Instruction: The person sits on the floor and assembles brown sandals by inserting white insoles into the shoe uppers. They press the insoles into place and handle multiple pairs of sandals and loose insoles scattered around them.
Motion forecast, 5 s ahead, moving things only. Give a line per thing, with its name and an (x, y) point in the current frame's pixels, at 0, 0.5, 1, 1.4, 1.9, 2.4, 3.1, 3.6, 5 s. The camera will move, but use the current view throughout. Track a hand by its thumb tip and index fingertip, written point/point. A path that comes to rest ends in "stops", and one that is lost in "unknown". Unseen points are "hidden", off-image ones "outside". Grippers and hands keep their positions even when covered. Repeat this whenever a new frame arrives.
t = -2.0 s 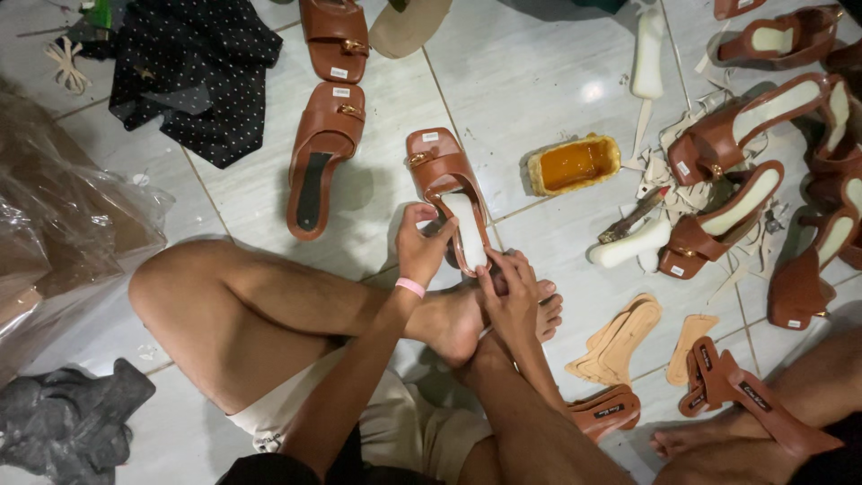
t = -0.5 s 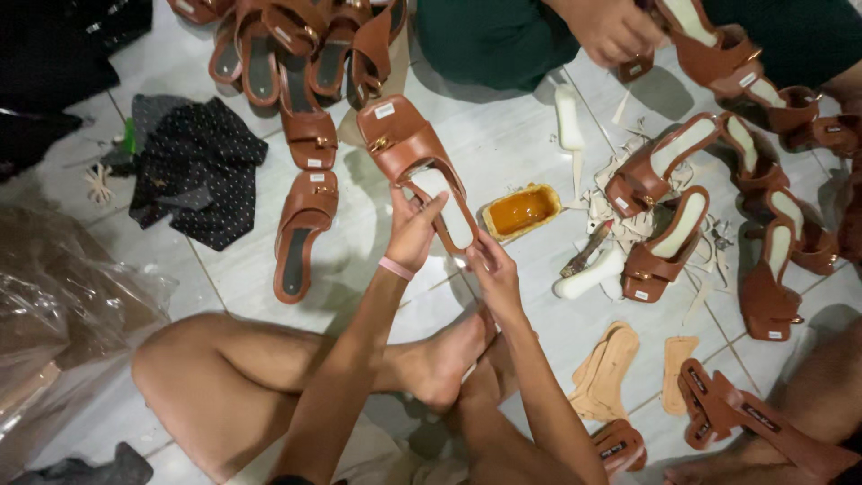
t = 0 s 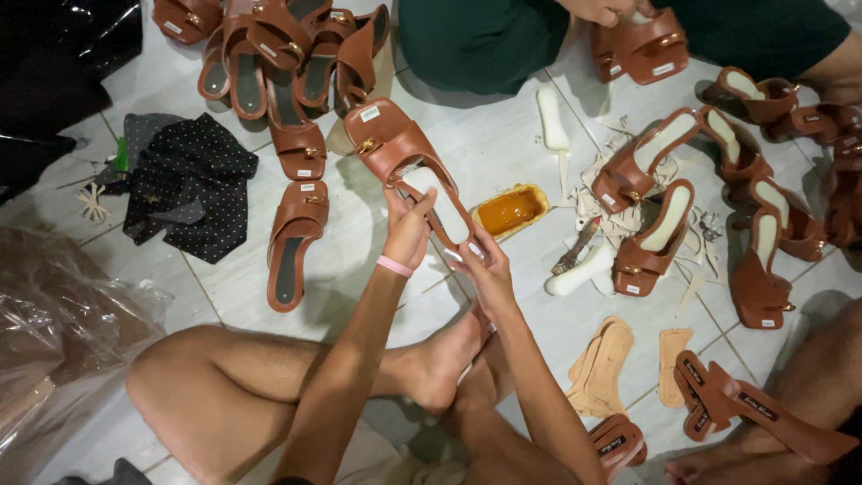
brown sandal with white insole: (407, 172) (436, 166) (450, 171) (408, 216) (460, 229) (487, 227) (467, 230) (452, 229) (390, 256)
left hand: (432, 191)/(404, 165) (466, 193)/(436, 161) (469, 194)/(442, 164) (439, 220)/(408, 207) (485, 240)/(453, 215) (512, 249)/(477, 215) (484, 236)/(479, 221) (466, 236)/(453, 216) (401, 269)/(403, 265)
right hand: (462, 245)/(465, 220) (482, 237)/(485, 220) (484, 256)/(488, 236) (474, 257)/(470, 249) (498, 284)/(497, 270) (512, 295)/(509, 287) (512, 305)/(512, 285) (507, 303)/(504, 286) (406, 306)/(418, 290)

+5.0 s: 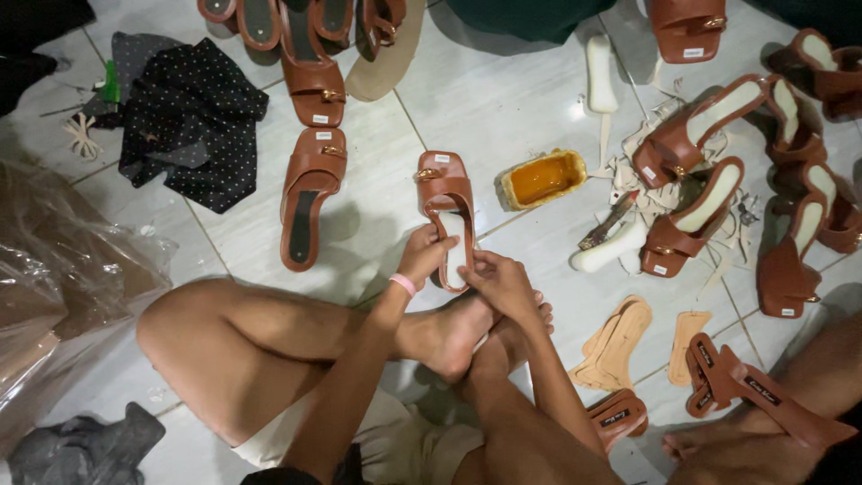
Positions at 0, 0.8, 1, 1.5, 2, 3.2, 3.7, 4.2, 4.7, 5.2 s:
brown sandal with white insole: (447, 216) (464, 207) (470, 207) (475, 209) (479, 208) (474, 217) (461, 209) (467, 200) (416, 175) (416, 175)
brown sandal with dark footbed: (311, 197) (311, 197) (311, 197) (311, 197) (311, 197) (311, 197) (311, 197) (311, 197) (316, 179) (450, 215)
small dark knife: (609, 220) (609, 220) (609, 220) (609, 220) (609, 220) (609, 220) (619, 212) (629, 205) (598, 205) (598, 205)
left hand: (460, 232)/(461, 226) (469, 217)/(467, 215) (467, 222)/(455, 217) (469, 250)/(472, 225) (478, 257)/(480, 220) (488, 226)/(478, 213) (470, 231)/(459, 216) (486, 263)/(469, 238) (327, 225)/(286, 204) (463, 289)/(407, 239)
right hand: (461, 271)/(472, 254) (473, 273)/(491, 253) (478, 270)/(507, 242) (480, 274)/(504, 246) (482, 271)/(506, 244) (563, 189)/(548, 183) (628, 209)/(630, 198) (615, 213)/(653, 201) (588, 239)/(603, 222) (487, 234)/(482, 215)

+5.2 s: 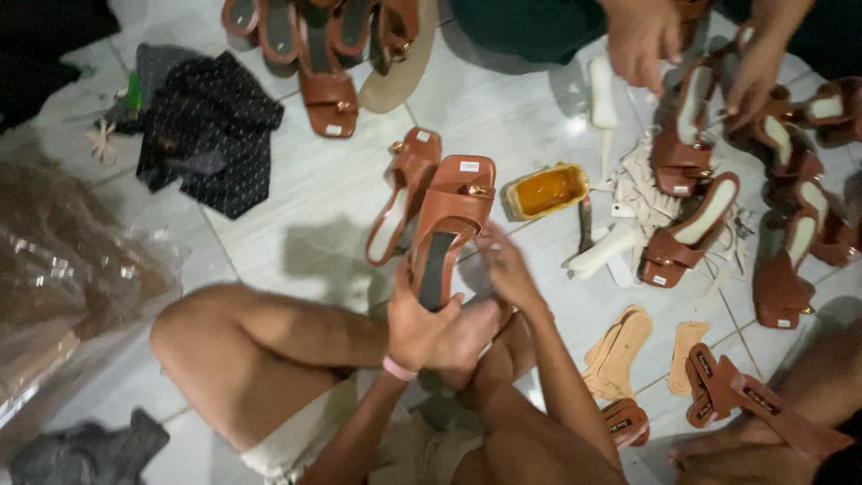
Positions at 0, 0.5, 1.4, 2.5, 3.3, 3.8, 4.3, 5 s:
brown sandal with dark footbed: (448, 229) (467, 226) (468, 241) (467, 246) (478, 246) stops
left hand: (461, 297)/(408, 251) (482, 280)/(440, 240) (455, 254)/(458, 251) (463, 264)/(452, 266) (463, 241)/(450, 230) (461, 242)/(447, 236) (458, 241)/(440, 230) (457, 243)/(434, 232)
right hand: (483, 247)/(479, 230) (552, 193)/(545, 188) (613, 213)/(614, 201) (508, 266)/(494, 244) (476, 261)/(481, 236) (478, 258)/(474, 237) (481, 264)/(472, 245) (480, 267)/(471, 248)

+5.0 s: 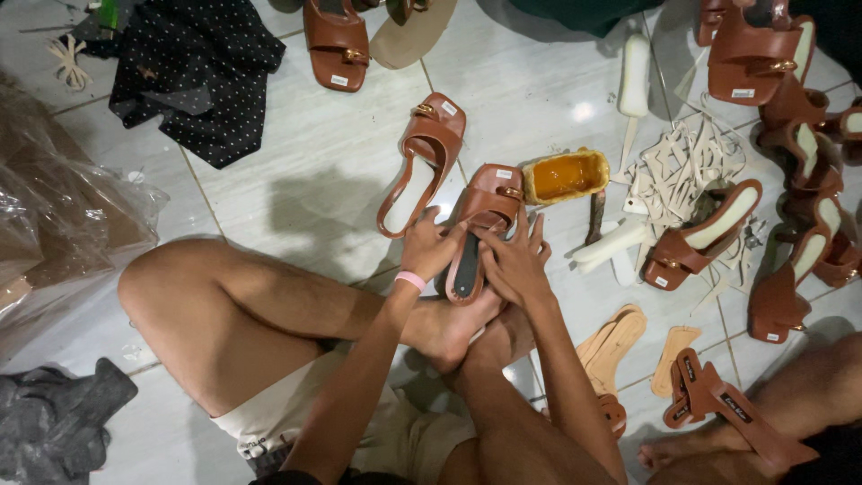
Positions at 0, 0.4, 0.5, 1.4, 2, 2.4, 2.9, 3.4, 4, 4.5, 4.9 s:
brown sandal with dark footbed: (481, 229) (478, 229) (479, 229) (478, 230) (477, 232) (475, 232) (473, 231) (475, 233) (468, 233) (462, 229) (456, 229)
left hand: (463, 224)/(438, 209) (462, 225)/(435, 208) (462, 225)/(435, 207) (459, 227)/(431, 207) (460, 227)/(427, 208) (457, 228)/(428, 208) (455, 229)/(425, 208) (458, 229)/(427, 208) (453, 230)/(424, 211) (443, 226)/(423, 209) (490, 283)/(483, 275)
right hand: (483, 252)/(475, 230) (483, 246)/(476, 224) (480, 246)/(472, 225) (488, 267)/(470, 249) (486, 268)/(466, 249) (484, 282)/(462, 264) (480, 284)/(459, 268) (477, 251)/(470, 230) (467, 277)/(459, 254) (473, 294)/(456, 276) (855, 212)/outside

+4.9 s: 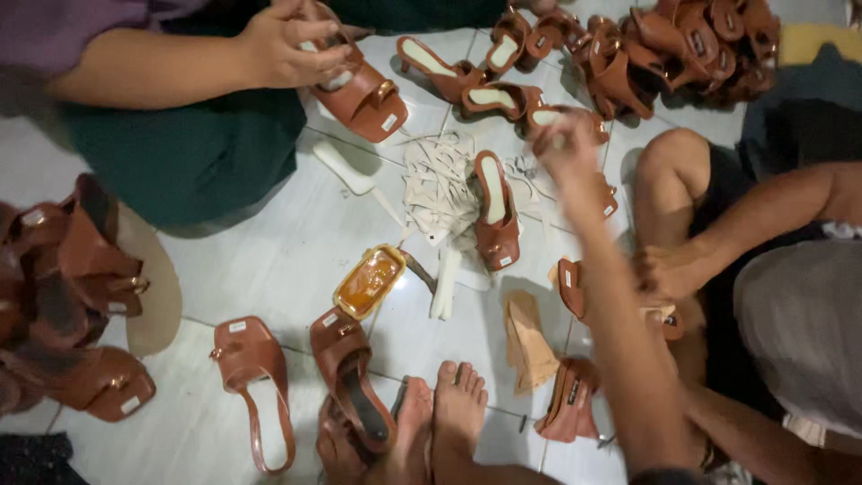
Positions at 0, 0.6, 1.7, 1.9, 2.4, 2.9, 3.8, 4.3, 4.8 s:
brown sandal with dark footbed: (352, 377) (329, 326) (336, 338) (354, 356) (354, 356) (354, 356) (365, 367) (370, 380) (379, 384)
brown sandal with black brand label: hidden hidden outside (548, 77) (468, 217) (490, 296) (506, 339) stops
left hand: (407, 398)/(403, 387) (347, 226)/(330, 230) (340, 281)/(342, 288) (352, 298)/(362, 301) (408, 395)/(412, 383) (337, 444)/(332, 423) (332, 426)/(358, 381) (342, 438)/(372, 405) (359, 433)/(370, 410)
right hand: (537, 151)/(548, 136) (579, 54)/(610, 36) (544, 104)/(599, 75) (524, 182)/(575, 150) (484, 357)/(535, 306) (526, 380)/(553, 333) (393, 289)/(380, 283) (385, 284)/(374, 276) (429, 285)/(410, 276)

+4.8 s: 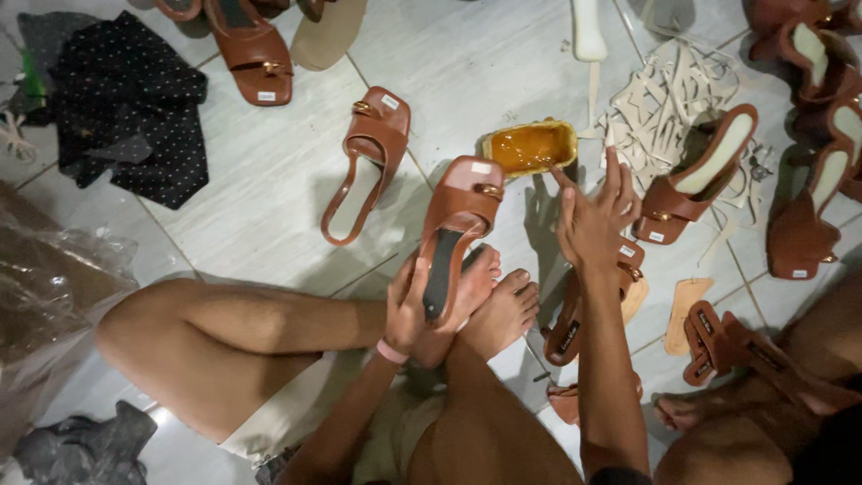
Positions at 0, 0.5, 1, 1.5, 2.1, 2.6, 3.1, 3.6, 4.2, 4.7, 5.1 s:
brown sandal with dark footbed: (455, 238) (444, 227) (431, 225) (438, 229) (442, 229) stops
left hand: (419, 259)/(435, 252) (394, 254)/(419, 248) (412, 234)/(395, 209) (415, 231)/(404, 218) (414, 232)/(397, 214) stops
right hand: (571, 190)/(555, 170) (504, 256)/(479, 252) (455, 240)/(435, 234) (447, 236)/(431, 230) (444, 250)/(429, 248) (437, 266)/(424, 249) (441, 255)/(428, 240) (436, 226)/(440, 225) (438, 240)/(427, 228) (440, 246)/(427, 236) (438, 279)/(424, 275)

